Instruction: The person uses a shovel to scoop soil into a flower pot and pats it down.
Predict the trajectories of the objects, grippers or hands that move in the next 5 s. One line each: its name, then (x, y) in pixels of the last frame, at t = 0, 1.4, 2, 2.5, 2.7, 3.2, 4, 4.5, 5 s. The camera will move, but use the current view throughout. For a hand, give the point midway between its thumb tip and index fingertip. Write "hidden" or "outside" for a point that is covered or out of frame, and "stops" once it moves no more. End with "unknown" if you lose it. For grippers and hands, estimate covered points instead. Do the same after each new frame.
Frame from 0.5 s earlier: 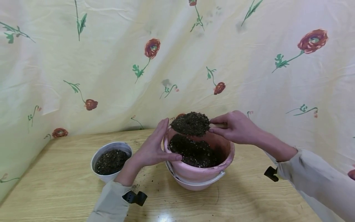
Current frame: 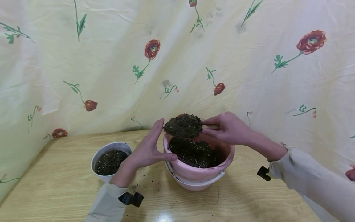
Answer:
small green garden shovel: (192, 126) (177, 127) (171, 125) (162, 122) (159, 121) (153, 122) (146, 122) (142, 124) (137, 126)
right hand: (207, 128) (191, 128) (186, 127) (178, 124) (174, 123) (169, 124) (162, 123) (157, 125) (151, 126)

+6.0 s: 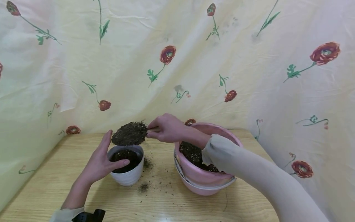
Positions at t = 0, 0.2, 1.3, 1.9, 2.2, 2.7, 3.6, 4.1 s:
small green garden shovel: (138, 133) (136, 134) (136, 144) (134, 151) (134, 151) (134, 152) (142, 154) (149, 150)
left hand: (125, 144) (124, 144) (123, 149) (127, 153) stops
right hand: (153, 136) (150, 137) (151, 147) (154, 150) (154, 150) (154, 149) (156, 145) (164, 136)

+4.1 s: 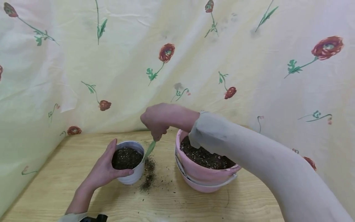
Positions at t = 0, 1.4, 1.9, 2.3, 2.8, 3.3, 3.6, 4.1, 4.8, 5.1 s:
small green garden shovel: (150, 148) (210, 134) (231, 148) (229, 156) (224, 159) (209, 158) (203, 152) (201, 151) stops
right hand: (165, 134) (234, 122) (248, 138) (242, 150) (237, 153) (223, 156) (218, 153) (217, 152) stops

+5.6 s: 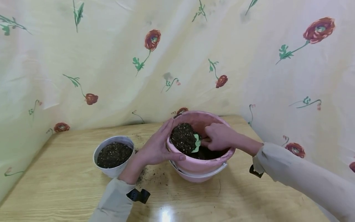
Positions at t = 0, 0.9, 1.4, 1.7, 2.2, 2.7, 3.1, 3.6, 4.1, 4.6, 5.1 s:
small green garden shovel: (190, 141) (190, 141) (190, 140) (191, 139) (194, 134) (197, 131) (192, 128) (179, 124) (169, 121) (157, 122) (144, 126)
left hand: (185, 136) (184, 137) (184, 137) (183, 137) (184, 137) (182, 136) (177, 135) (164, 135) (154, 135) (145, 135) (133, 139)
right hand: (213, 143) (211, 144) (210, 144) (211, 143) (212, 138) (214, 134) (209, 131) (196, 127) (186, 124) (175, 125) (166, 129)

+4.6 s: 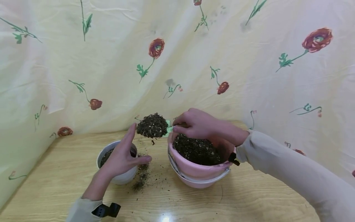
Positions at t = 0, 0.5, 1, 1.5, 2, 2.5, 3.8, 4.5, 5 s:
small green garden shovel: (161, 127) (148, 131) (135, 135) (128, 139) (127, 144) (127, 151) (135, 155) (159, 138) (178, 131)
left hand: (148, 140) (136, 143) (126, 147) (121, 151) unknown
right hand: (178, 130) (169, 134) (157, 137) (149, 140) (148, 144) (149, 143) (145, 145) (177, 130) (200, 127)

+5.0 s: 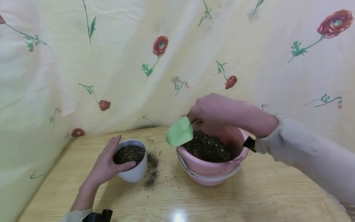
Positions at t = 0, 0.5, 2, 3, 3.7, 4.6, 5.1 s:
small green garden shovel: (183, 129) (203, 122) (200, 132) (203, 148) (201, 143) (205, 129) (207, 123)
left hand: (134, 149) (162, 144) (191, 135) (190, 136) (190, 135) (190, 136) (187, 136)
right hand: (206, 124) (224, 120) (215, 128) (218, 147) (220, 147) (223, 134) (224, 128)

